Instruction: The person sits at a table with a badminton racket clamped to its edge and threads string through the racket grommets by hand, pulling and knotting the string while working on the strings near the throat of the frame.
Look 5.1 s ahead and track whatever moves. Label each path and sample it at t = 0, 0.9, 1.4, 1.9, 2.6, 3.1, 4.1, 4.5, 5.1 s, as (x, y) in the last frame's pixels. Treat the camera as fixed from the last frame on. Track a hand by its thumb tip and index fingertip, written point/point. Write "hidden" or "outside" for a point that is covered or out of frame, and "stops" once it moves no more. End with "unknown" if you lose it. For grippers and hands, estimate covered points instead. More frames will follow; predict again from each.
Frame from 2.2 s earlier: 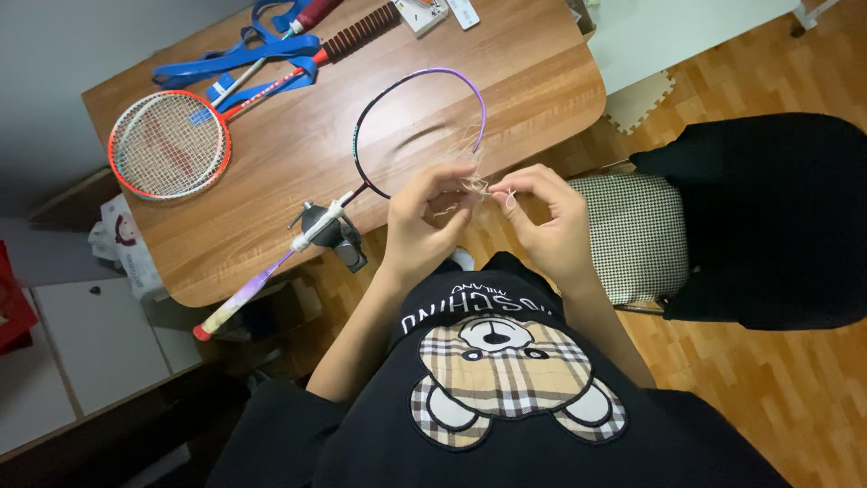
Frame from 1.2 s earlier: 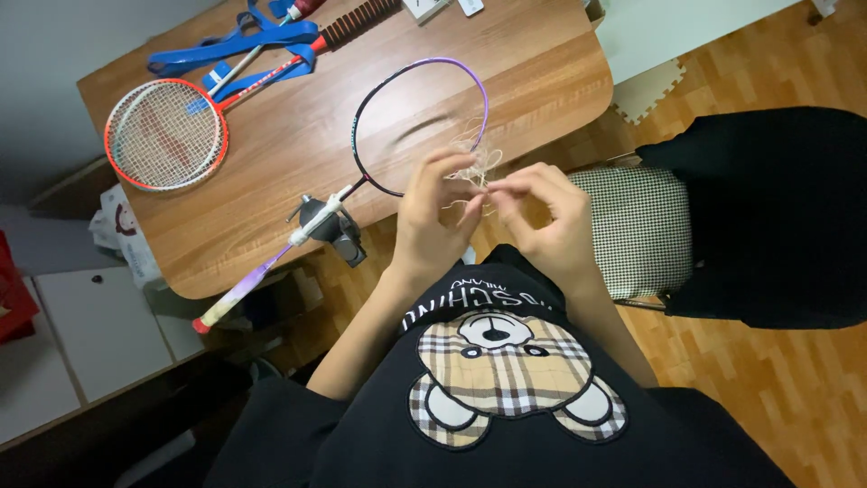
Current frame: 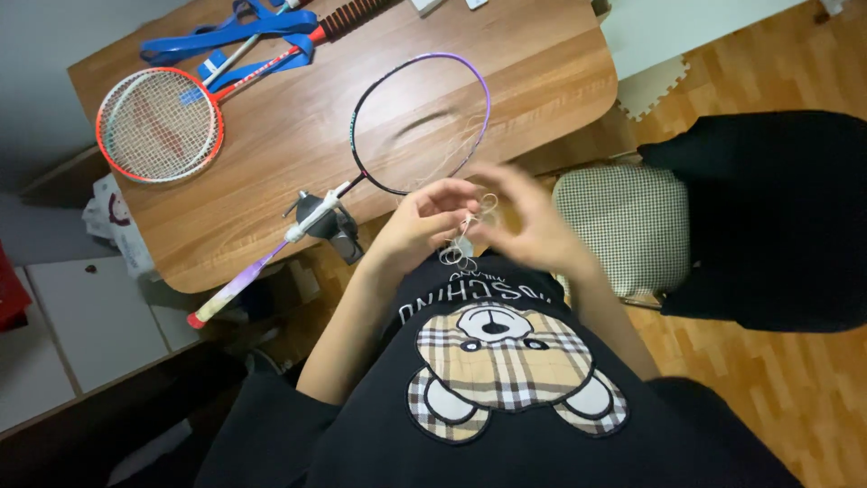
tangled white racket string: (465, 233) (414, 207) (411, 212) (430, 185) (413, 189) (410, 199) (418, 191) (433, 216) (434, 206)
left hand: (462, 216)/(471, 191) (419, 215)/(427, 214) (418, 231)/(420, 229) (412, 184)/(406, 176) (391, 193)/(397, 183) (393, 208)/(403, 223) (410, 205)/(398, 196) (428, 219)/(430, 213) (437, 224)/(435, 218)
right hand: (474, 224)/(473, 172) (536, 153)/(531, 152) (578, 253)/(581, 261) (502, 112)/(496, 118) (514, 121)/(511, 127) (423, 190)/(422, 192) (420, 200)/(416, 206) (441, 214)/(441, 213) (445, 215)/(445, 214)

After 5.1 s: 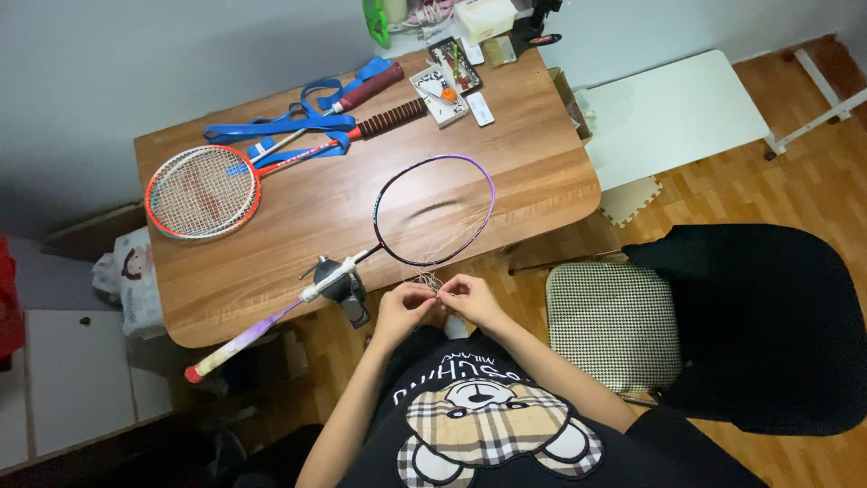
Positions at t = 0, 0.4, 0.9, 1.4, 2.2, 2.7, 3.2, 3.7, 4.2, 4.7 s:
tangled white racket string: (431, 285) (426, 287) (432, 291) (430, 292) stops

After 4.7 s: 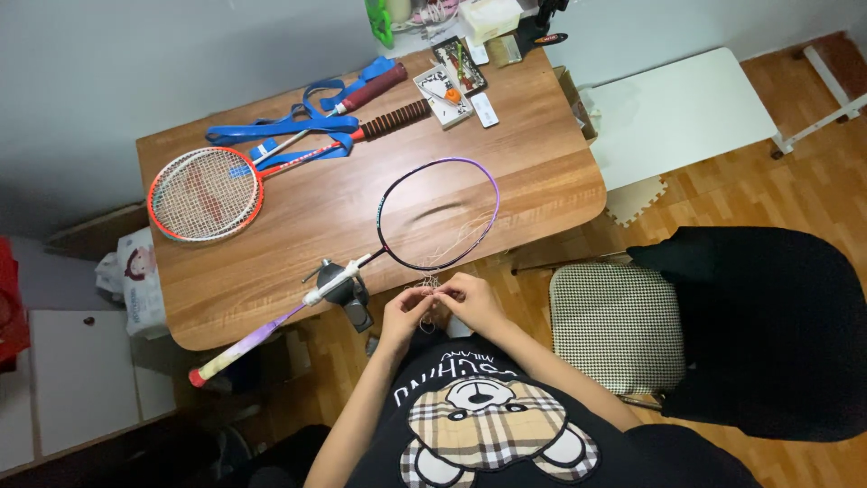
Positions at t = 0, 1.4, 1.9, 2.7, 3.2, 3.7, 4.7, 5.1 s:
left hand: (429, 299)/(432, 290) (425, 299)/(429, 290) (427, 299)/(430, 290) (430, 299)/(432, 289) (433, 303)/(435, 293) (430, 309)/(434, 297) (369, 301)/(378, 292) (353, 294)/(361, 285)
right hand: (438, 296)/(440, 291) (439, 299)/(439, 294) (440, 298)/(441, 293) (441, 295)/(444, 290) (439, 301)/(442, 296) (439, 305)/(443, 302) (439, 303)/(443, 305) (442, 306)/(446, 308)

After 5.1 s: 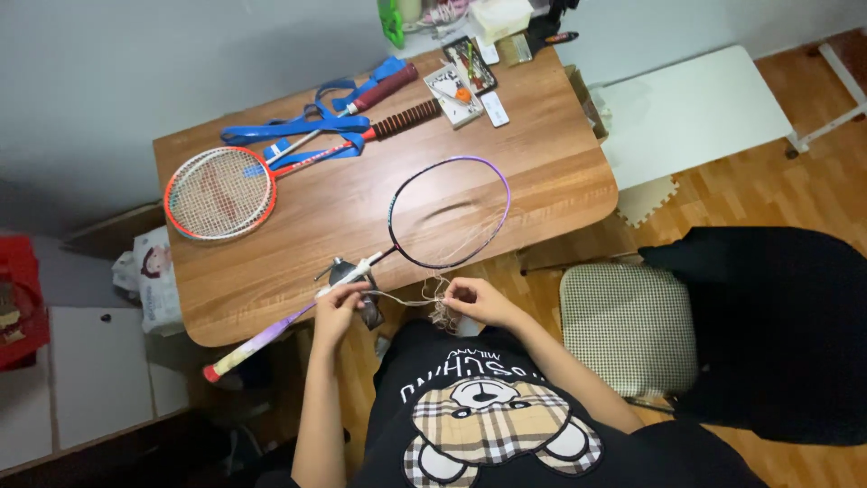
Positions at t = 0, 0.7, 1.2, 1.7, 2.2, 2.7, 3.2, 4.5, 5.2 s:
tangled white racket string: (440, 306) (439, 311) (442, 305) (443, 297) (445, 304) (443, 301) (447, 303) (441, 282) (462, 288)
left hand: (356, 294)/(364, 285) (437, 292)/(442, 306) (434, 289)/(439, 286) (439, 298)/(444, 295) (442, 300)/(446, 302) (438, 302)/(441, 300) (443, 299)/(445, 300) (435, 260)/(446, 257) (432, 256)/(445, 256)
right hand: (444, 305)/(449, 307) (445, 294)/(447, 295) (443, 292)/(442, 283) (449, 295)/(452, 295) (451, 301)/(450, 303) (447, 299)/(447, 302) (451, 295)/(450, 299) (447, 268)/(449, 252) (479, 257)/(474, 260)

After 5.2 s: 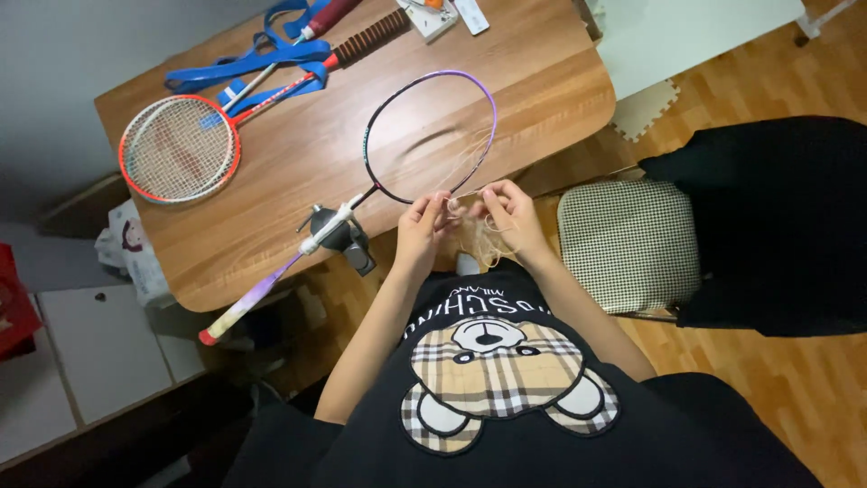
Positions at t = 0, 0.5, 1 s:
tangled white racket string: (470, 228) (443, 233) (438, 238)
right hand: (486, 193)/(481, 196) (525, 182)/(519, 185) (457, 217)/(454, 192)

